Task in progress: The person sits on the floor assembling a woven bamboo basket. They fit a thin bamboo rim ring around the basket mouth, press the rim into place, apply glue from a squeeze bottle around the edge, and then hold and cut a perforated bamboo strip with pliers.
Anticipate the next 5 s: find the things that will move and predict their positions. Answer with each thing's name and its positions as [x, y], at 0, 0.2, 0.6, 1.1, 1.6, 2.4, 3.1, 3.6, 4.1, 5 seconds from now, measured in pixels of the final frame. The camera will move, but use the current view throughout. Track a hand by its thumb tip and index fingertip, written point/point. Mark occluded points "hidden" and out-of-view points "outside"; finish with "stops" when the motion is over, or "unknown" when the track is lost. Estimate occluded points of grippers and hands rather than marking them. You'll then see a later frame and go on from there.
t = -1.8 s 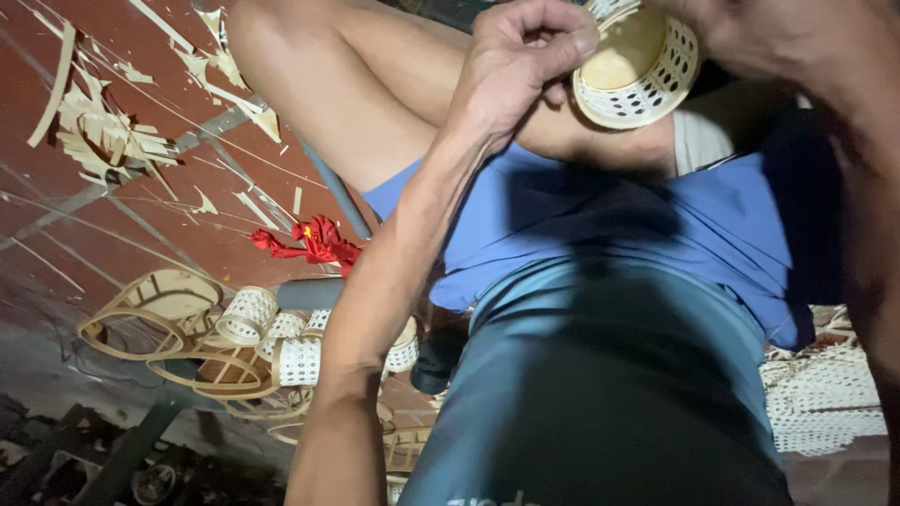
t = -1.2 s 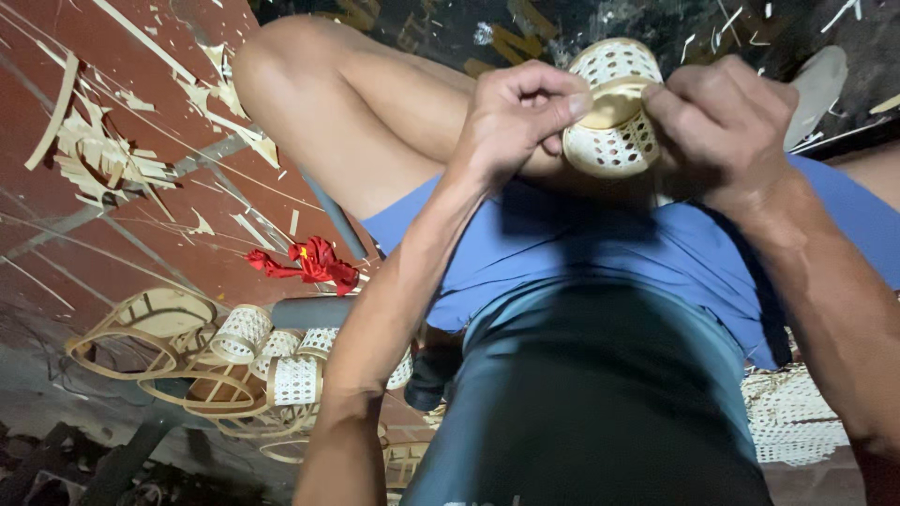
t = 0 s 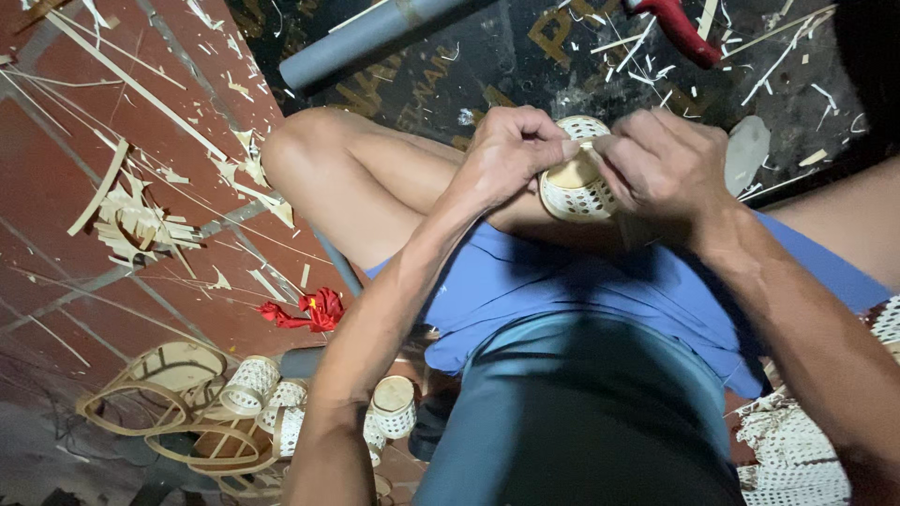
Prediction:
left hand: [574, 146]/[565, 151] [576, 145]/[567, 148] [581, 141]/[572, 144] [579, 138]/[574, 140] [567, 144]/[568, 148] [565, 139]/[565, 138] [553, 173]/[546, 156] [558, 179]/[553, 132] [586, 131]/[600, 114] [567, 147]/[554, 138]
right hand: [597, 153]/[603, 148] [590, 145]/[605, 149] [596, 148]/[615, 156] [629, 144]/[641, 137] [615, 157]/[621, 147] [625, 140]/[624, 121] [629, 169]/[639, 156] [631, 169]/[650, 143] [621, 170]/[643, 136] [618, 151]/[607, 116]

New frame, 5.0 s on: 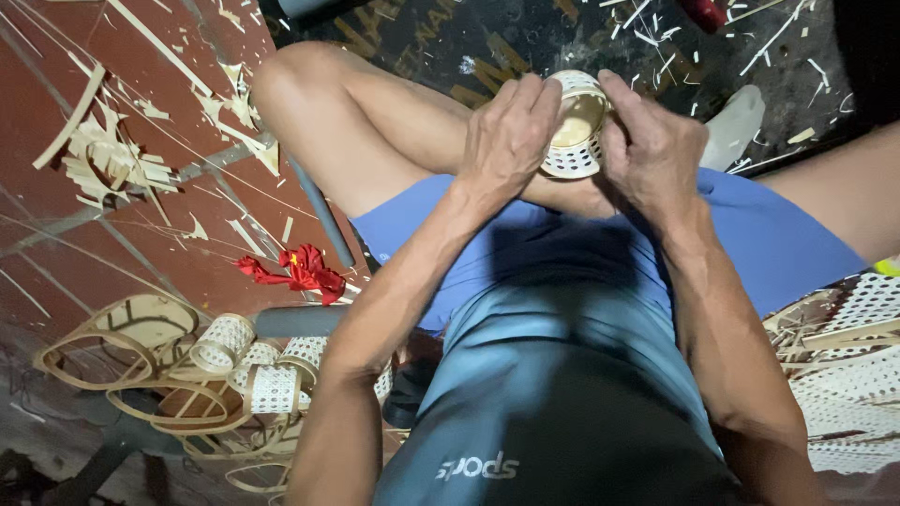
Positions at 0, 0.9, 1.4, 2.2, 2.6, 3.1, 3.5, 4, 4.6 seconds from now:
small woven bamboo basket with rim ring: [575, 124] [579, 127] [581, 128] [582, 122] [590, 118] [592, 130] [597, 117] stops
left hand: [564, 109]/[552, 99] [556, 115]/[557, 96] [565, 110]/[560, 98] [562, 112]/[563, 87] [534, 108]/[543, 79] [589, 103]/[597, 74] [565, 101]/[570, 69] [560, 136]/[547, 118] [562, 142]/[557, 85]
right hand: [613, 119]/[606, 80] [604, 105]/[605, 88] [602, 107]/[611, 103] [600, 96]/[627, 101] [675, 96]/[667, 84] [624, 96]/[633, 100] [643, 102]/[653, 91] [629, 136]/[638, 132] [609, 148]/[630, 136]

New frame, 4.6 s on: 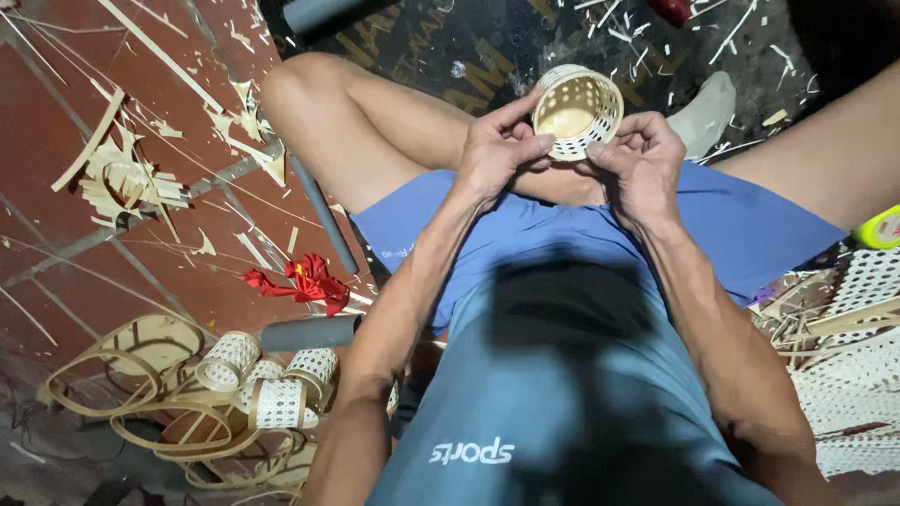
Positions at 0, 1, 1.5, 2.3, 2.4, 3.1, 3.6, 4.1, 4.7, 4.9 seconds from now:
small woven bamboo basket with rim ring: [578, 112] [614, 132] [579, 82] [576, 90] [580, 90] [567, 95] [575, 93] [633, 114] [643, 103] [650, 97]
glue squeeze bottle with red cap: hidden hidden outside [778, 56] [723, 70] hidden hidden hidden [651, 113] [668, 95]
left hand: [551, 140]/[543, 90] [586, 151]/[600, 99] [573, 133]/[549, 48] [529, 109]/[525, 94] [535, 110]/[532, 99] [530, 120]/[529, 110] [551, 154]/[539, 53] [612, 150]/[638, 57] [623, 152]/[647, 47] [629, 153]/[644, 41]
right hand: [596, 142]/[614, 129] [703, 113]/[694, 117] outside unknown

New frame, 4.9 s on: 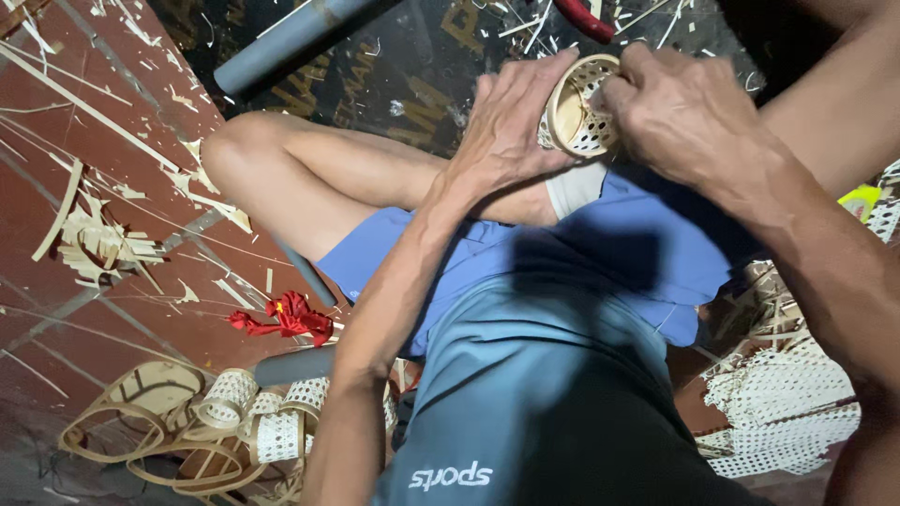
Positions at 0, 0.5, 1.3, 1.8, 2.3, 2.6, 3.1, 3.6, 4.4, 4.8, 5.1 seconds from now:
small woven bamboo basket with rim ring: [584, 107] [590, 104] [571, 93] [533, 140] [519, 145] [516, 143] [515, 140] [495, 122] stops
glue squeeze bottle with red cap: [602, 101] [594, 95] [581, 86] [693, 102] [727, 121] [721, 125] [706, 134] [697, 184] [712, 184] [700, 193] [732, 181]
left hand: [572, 162]/[568, 54] [582, 162]/[575, 50] [570, 156]/[553, 47] [544, 189]/[504, 87] [549, 214]/[481, 100] [546, 209]/[473, 99] [540, 196]/[467, 102] [510, 160]/[434, 82] [519, 152]/[438, 88] [540, 180]/[452, 101] [532, 165]/[433, 83]
right hand: [624, 113]/[622, 95] [622, 112]/[624, 90] [593, 107]/[606, 76] [682, 138]/[710, 65] [737, 97]/[711, 123] [745, 130]/[731, 118] [722, 164]/[740, 107] [695, 223]/[722, 145] [722, 171]/[716, 180] [697, 215]/[721, 150] [743, 205]/[770, 148]

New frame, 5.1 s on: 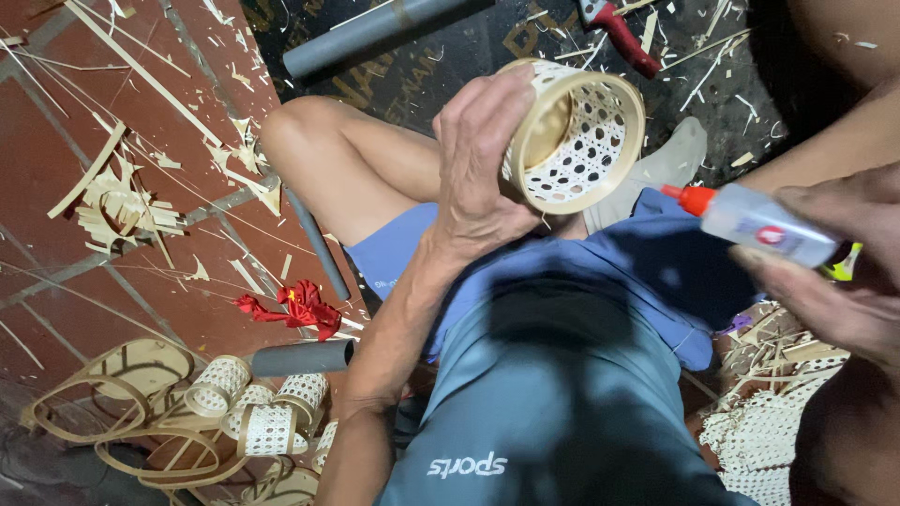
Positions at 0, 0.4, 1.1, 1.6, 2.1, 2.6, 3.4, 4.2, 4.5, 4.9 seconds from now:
small woven bamboo basket with rim ring: [570, 136] [560, 122] [573, 125] [578, 129] [581, 125] [582, 128] [601, 171] [603, 172] [601, 172] [579, 158]
glue squeeze bottle with red cap: [759, 225] [894, 112] [748, 165] [738, 193] [705, 224] [706, 229] [727, 164] [757, 169] [750, 167] [776, 165]
left hand: [587, 184]/[525, 94] [576, 174]/[507, 72] [591, 188]/[508, 66] [597, 195]/[517, 71] [600, 202]/[522, 68] [600, 202]/[525, 70] [614, 237]/[560, 104] [608, 231]/[565, 108] [606, 230]/[563, 108] [586, 218]/[527, 95]
right hand: [769, 248]/[798, 198] [858, 171]/[845, 179] [775, 199]/[768, 170] [733, 229]/[740, 157] [714, 256]/[736, 172] [717, 265]/[736, 188] [737, 192]/[747, 135] [794, 135]/[755, 183] [772, 126]/[742, 173] [795, 148]/[783, 140]

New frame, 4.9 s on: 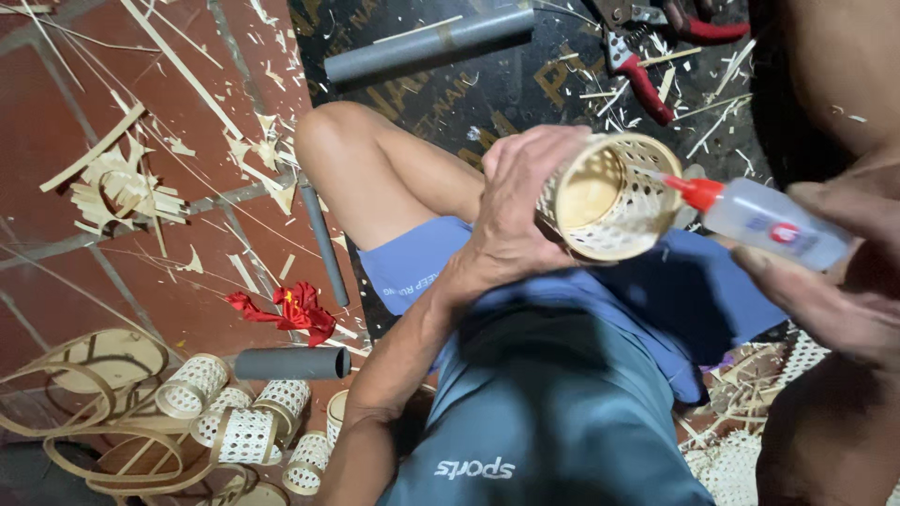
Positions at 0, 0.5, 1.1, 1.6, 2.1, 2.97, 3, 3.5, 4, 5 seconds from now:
small woven bamboo basket with rim ring: [609, 197] [544, 133] [573, 157] [584, 162] [512, 145] [536, 161] [536, 161] [555, 166] [572, 169] [522, 149]
glue squeeze bottle with red cap: [771, 224] [737, 219] [678, 230] [640, 237] [676, 212] [680, 178] [677, 178] [677, 201] [646, 201] [707, 236]
left hand: [607, 252]/[572, 136] [483, 162]/[513, 119] [483, 161]/[588, 144] [494, 168]/[592, 156] [442, 183]/[500, 125] [456, 175]/[542, 137] [458, 176]/[542, 137] [473, 173]/[558, 145] [484, 169]/[575, 147] [439, 178]/[528, 138]
right hand: [790, 210]/[776, 202] [728, 246]/[754, 210] [675, 260]/[710, 206] [633, 264]/[657, 211] [679, 249]/[701, 183] [666, 208]/[711, 159] [665, 206]/[709, 160] [656, 221]/[707, 172] [632, 224]/[674, 174] [694, 256]/[744, 211]

